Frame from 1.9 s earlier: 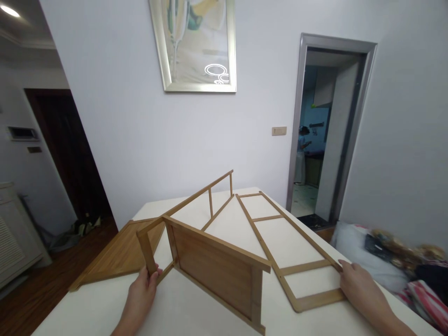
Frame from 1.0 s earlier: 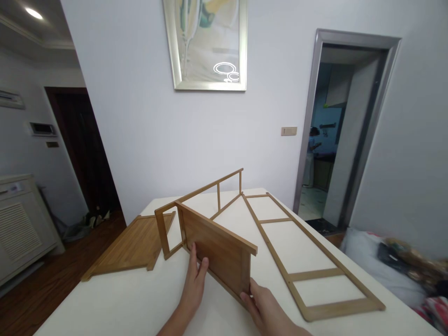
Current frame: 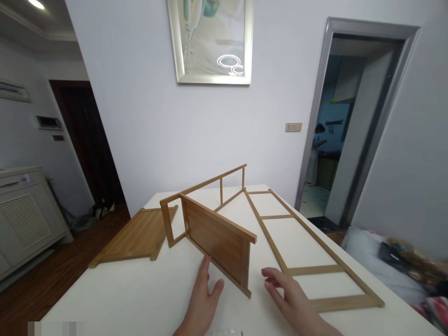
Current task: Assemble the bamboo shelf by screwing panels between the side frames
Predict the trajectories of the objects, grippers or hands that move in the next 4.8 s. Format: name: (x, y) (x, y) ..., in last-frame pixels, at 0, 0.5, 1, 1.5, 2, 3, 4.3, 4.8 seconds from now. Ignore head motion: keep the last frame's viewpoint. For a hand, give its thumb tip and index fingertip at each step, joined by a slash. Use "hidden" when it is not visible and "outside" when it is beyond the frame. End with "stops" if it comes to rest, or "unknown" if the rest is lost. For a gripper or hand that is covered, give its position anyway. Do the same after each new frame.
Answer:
bamboo shelf panel with attached side frame: (214, 240) (210, 237) (209, 236) (211, 233) (211, 233) (211, 233) (209, 231) (206, 233)
ladder-shaped bamboo side frame: (295, 237) (295, 237) (295, 237) (294, 238) (296, 240) (280, 236) (261, 217) (263, 219)
left hand: (217, 276)/(208, 257) (187, 245)/(176, 236) (236, 294)/(218, 260) (242, 288)/(234, 269) (309, 314)/(313, 319) (274, 316)/(277, 304) (243, 272)/(240, 263) unknown
right hand: (266, 279)/(261, 272) (244, 287)/(240, 285) (286, 260)/(284, 251) (343, 272)/(340, 272) (361, 280)/(350, 275) (281, 237)/(282, 236) (248, 247)/(234, 227) (245, 248)/(231, 230)

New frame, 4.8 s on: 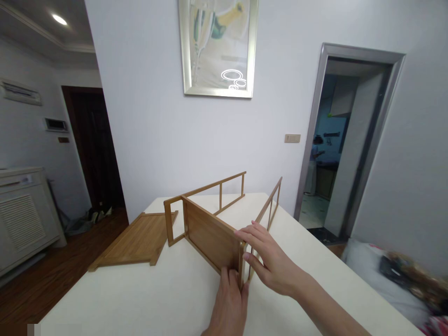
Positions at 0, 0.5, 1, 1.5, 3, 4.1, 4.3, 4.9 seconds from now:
bamboo shelf panel with attached side frame: (209, 237) (207, 238) (203, 237) (198, 227) (205, 214) (201, 213) (202, 215) (205, 223)
ladder-shaped bamboo side frame: (263, 224) (265, 231) (271, 237) (271, 238) (270, 250) (272, 251) (274, 255) (292, 269)
right hand: (246, 252)/(233, 235) (241, 260)/(225, 242) (237, 263)/(221, 245) (250, 246)/(238, 228) (250, 249)/(223, 242) (243, 245)/(224, 232) (242, 244)/(224, 231) (251, 250)/(230, 238)

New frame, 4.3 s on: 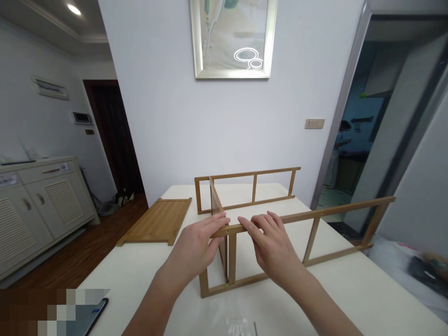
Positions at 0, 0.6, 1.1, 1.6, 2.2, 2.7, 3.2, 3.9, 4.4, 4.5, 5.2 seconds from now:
bamboo shelf panel with attached side frame: (216, 202) (219, 209) (215, 216) (214, 214) stops
ladder-shaped bamboo side frame: (295, 245) (315, 261) (329, 293) (312, 278) (304, 275) (305, 288) (304, 280) (301, 268) (296, 261) stops
left hand: (217, 234)/(232, 219) (219, 234)/(235, 228) (208, 255)/(229, 243) (205, 254)/(230, 239) (206, 249)/(228, 237) (207, 247)/(226, 237) (205, 247)/(227, 237) (209, 246)/(224, 238) (207, 245)/(224, 234) (208, 245)/(223, 235) (211, 246)/(224, 234)
right hand: (258, 232)/(239, 218) (269, 238)/(246, 225) (270, 265)/(246, 247) (254, 326)/(245, 330) (257, 329)/(245, 335) outside outside (259, 293)/(256, 298) (259, 291)/(256, 296) stops

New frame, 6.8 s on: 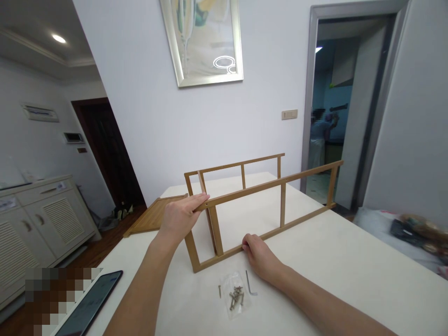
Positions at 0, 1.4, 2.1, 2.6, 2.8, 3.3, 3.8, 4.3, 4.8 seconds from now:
right hand: (247, 245)/(244, 248) (212, 204)/(207, 203) (209, 205)/(207, 207) (210, 205)/(207, 207) (209, 206)/(208, 204) (211, 207)/(205, 206) (209, 207)/(204, 207) stops

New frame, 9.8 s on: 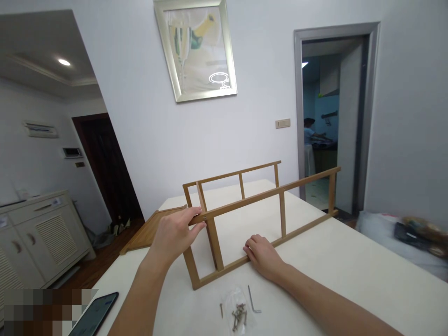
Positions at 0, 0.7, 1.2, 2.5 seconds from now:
left hand: (202, 222)/(203, 210) (206, 282)/(198, 260) (208, 289)/(202, 294) (215, 306)/(220, 316)
right hand: (246, 245)/(248, 251) (245, 245)/(246, 250) (245, 253)/(242, 253) (243, 265)/(241, 263)

